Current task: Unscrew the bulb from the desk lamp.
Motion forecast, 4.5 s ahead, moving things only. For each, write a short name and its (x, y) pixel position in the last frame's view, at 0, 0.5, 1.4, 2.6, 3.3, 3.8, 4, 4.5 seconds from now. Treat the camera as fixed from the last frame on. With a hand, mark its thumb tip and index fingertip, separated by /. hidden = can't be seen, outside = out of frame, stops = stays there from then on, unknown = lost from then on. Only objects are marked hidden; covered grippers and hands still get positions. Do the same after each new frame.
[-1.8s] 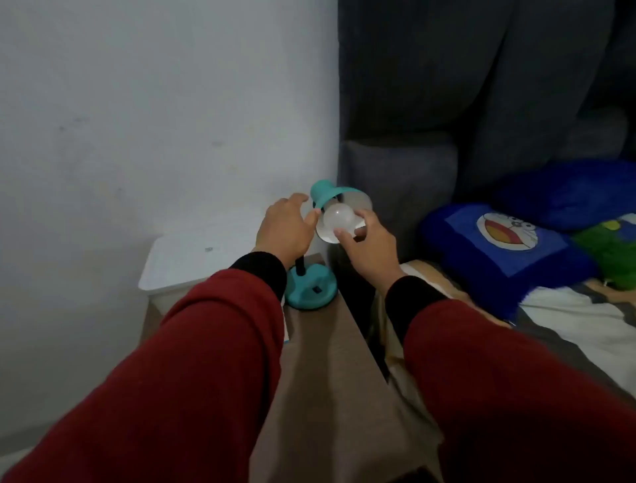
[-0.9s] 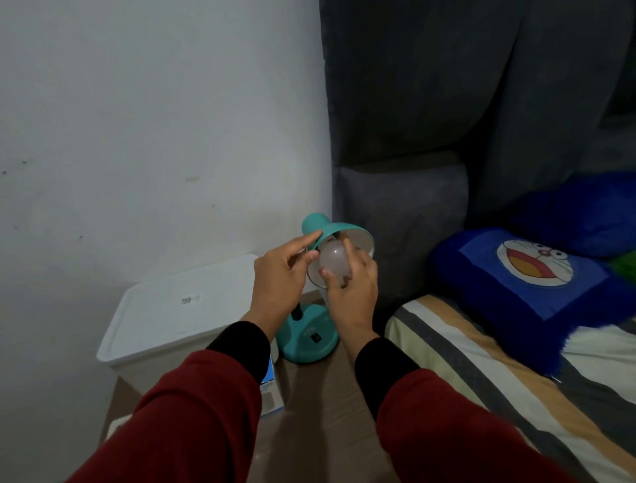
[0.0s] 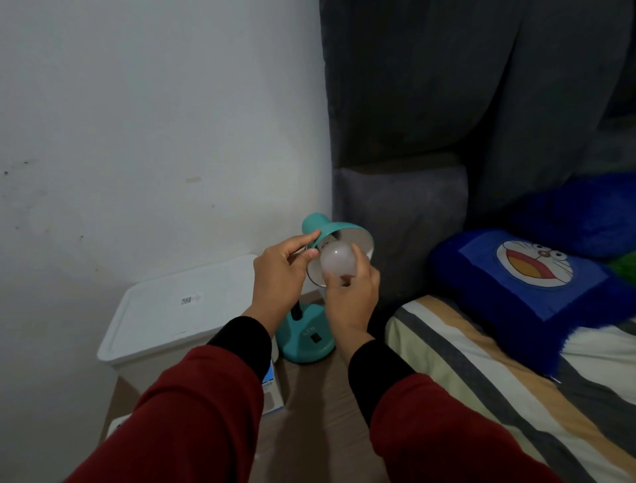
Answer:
white light bulb: (337, 257) (336, 258) (336, 258) (340, 259) (342, 256) (353, 266) (352, 267) (349, 326)
left hand: (314, 248)/(317, 228) (314, 247)/(317, 227) (316, 246)/(319, 227) (316, 246)/(319, 227) (316, 246)/(320, 227) (317, 246)/(320, 226) (317, 255)/(308, 225) (275, 333)/(265, 311)
right hand: (323, 267)/(353, 244) (321, 263)/(352, 248) (322, 260)/(351, 246) (322, 268)/(358, 242) (326, 264)/(354, 238) (331, 274)/(358, 252) (334, 279)/(365, 240) (333, 334)/(353, 290)

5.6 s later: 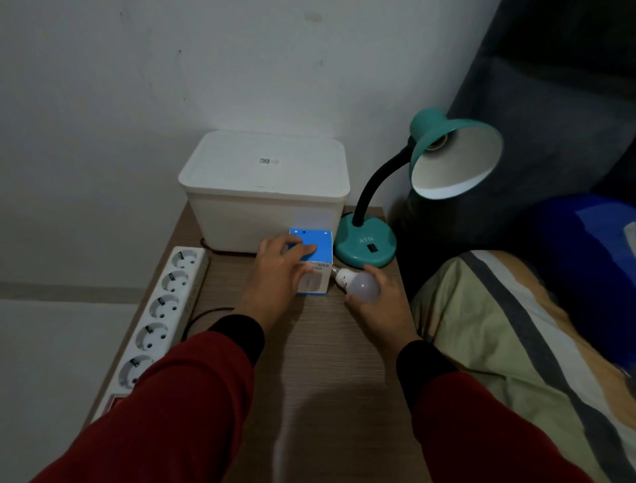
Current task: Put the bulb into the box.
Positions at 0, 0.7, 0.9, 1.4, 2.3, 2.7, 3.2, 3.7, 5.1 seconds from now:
white light bulb: hidden hidden hidden hidden (309, 250) (307, 249) (310, 244) (331, 243) (363, 238)
left hand: (305, 265)/(308, 244) (308, 263)/(310, 239) (309, 263)/(312, 239) (307, 257)/(302, 228) (304, 259)/(293, 200) (312, 262)/(290, 187) (315, 263)/(289, 188) (315, 263)/(288, 187) (304, 257)/(305, 250)
right hand: (347, 296)/(365, 262) (345, 298)/(358, 262) (343, 295)/(359, 255) (326, 259)/(336, 237) (332, 237)/(333, 222) (306, 255)/(316, 228) (308, 255)/(323, 217) (321, 252)/(333, 208) (355, 250)/(368, 213)

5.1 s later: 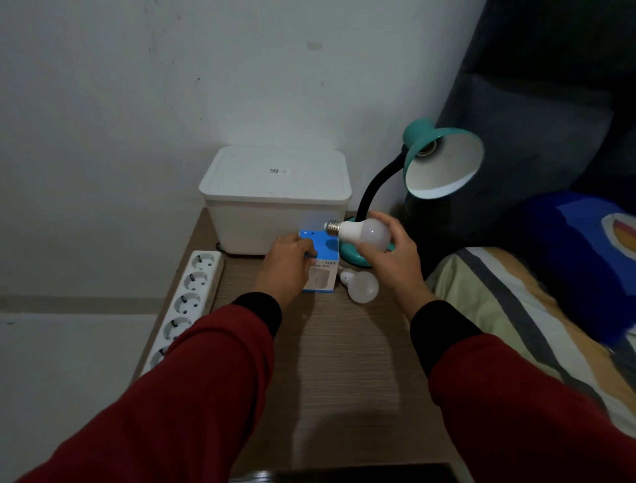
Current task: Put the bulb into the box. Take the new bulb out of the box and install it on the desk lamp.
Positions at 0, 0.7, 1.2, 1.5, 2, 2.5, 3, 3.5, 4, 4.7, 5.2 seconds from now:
white light bulb: (365, 233) (456, 181) (440, 167) (439, 166) (445, 165) (446, 165) (442, 166) stops
left hand: (312, 254)/(313, 248) (423, 152)/(435, 122) (418, 150)/(436, 127) stops
right hand: (357, 245)/(368, 213) (432, 188)/(467, 174) (420, 162)/(449, 163) (439, 151)/(446, 172) (428, 159)/(460, 165) (429, 172)/(464, 162) (425, 162)/(465, 162) (439, 161)/(453, 166) (422, 172)/(457, 153) (438, 160)/(461, 160) (430, 164)/(454, 151)

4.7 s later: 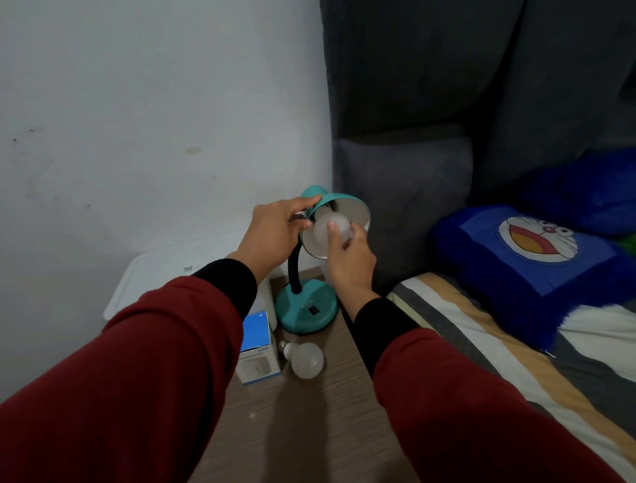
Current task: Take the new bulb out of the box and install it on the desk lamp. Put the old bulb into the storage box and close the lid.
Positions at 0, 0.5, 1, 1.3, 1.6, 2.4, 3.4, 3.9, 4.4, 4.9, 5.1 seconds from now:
white storage box lid: (184, 268) (184, 268) (184, 268) (184, 268) (184, 268) (184, 268) (184, 268) (190, 271) (187, 255) (196, 319) (210, 379)
left hand: (305, 222)/(316, 198) (305, 221)/(316, 197) (305, 223)/(317, 198) (307, 223)/(317, 197) (305, 221)/(317, 197) (264, 260)/(251, 241) (148, 324)/(115, 282) (147, 311)/(122, 290) (124, 293)/(100, 278) (93, 422)/(60, 391) outside
right hand: (326, 225)/(353, 215) (321, 229)/(343, 209) (315, 240)/(342, 204) (324, 228)/(344, 212) (318, 240)/(340, 205) (334, 276)/(349, 261) (216, 304)/(231, 253) (216, 300)/(241, 259) (197, 277)/(232, 241) (203, 400)/(253, 327) outside/(272, 410)

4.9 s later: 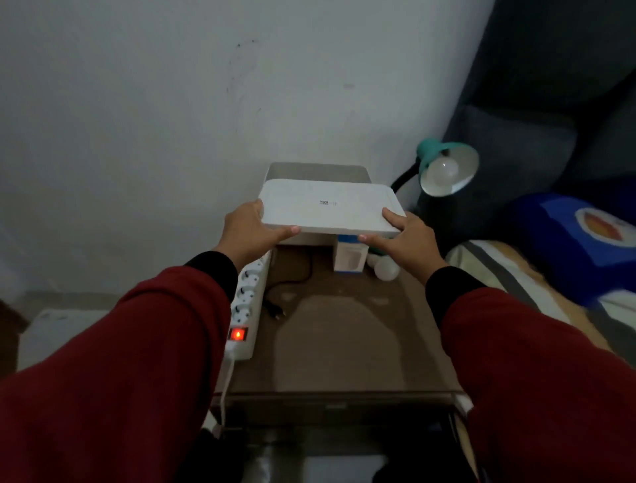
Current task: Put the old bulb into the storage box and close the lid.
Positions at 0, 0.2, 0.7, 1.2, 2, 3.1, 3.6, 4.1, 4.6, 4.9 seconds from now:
white light bulb: (385, 267) (385, 267) (385, 267) (385, 267) (384, 261) (389, 177) (339, 177) (331, 191) (336, 185) (336, 185)
white storage box lid: (328, 206) (329, 249) (334, 308) (331, 315) (329, 335) stops
left hand: (299, 225)/(270, 208) (298, 286)/(271, 274) (308, 355)/(276, 334) (304, 366)/(273, 349) (287, 265)/(276, 258) (294, 187)/(279, 182) (290, 173)/(283, 171) (291, 191)/(286, 188) (290, 172)/(285, 169) (291, 175)/(282, 167)
right hand: (358, 237)/(384, 212) (365, 295)/(392, 260) (371, 363)/(390, 324) (378, 378)/(385, 340) (366, 265)/(387, 237) (378, 181)/(390, 162) (333, 181)/(336, 167) (329, 198)/(329, 182) (350, 175)/(356, 170) (374, 182)/(379, 175)

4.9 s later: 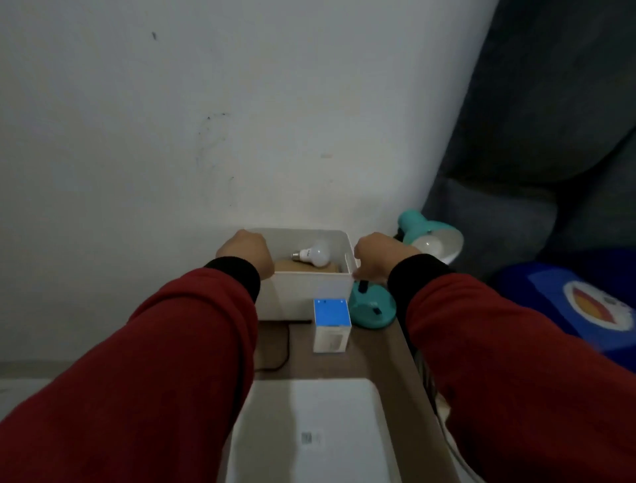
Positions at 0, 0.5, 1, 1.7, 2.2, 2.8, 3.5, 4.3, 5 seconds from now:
white storage box lid: (310, 436) (310, 436) (309, 405) (312, 343) (296, 252) stops
left hand: (263, 261)/(254, 249) (284, 418)/(249, 373) outside/(248, 431) (286, 419)/(241, 388) (265, 288)/(234, 264) (267, 268)/(240, 248) (266, 259)/(241, 247) (259, 257)/(250, 260) (192, 296)/(178, 298)
right hand: (355, 269)/(361, 257) (370, 435)/(383, 383) outside/(376, 431) (369, 417)/(389, 378) (336, 281)/(355, 261) (330, 262)/(346, 255) (331, 258)/(346, 263) (334, 261)/(338, 264) (282, 307)/(294, 298)

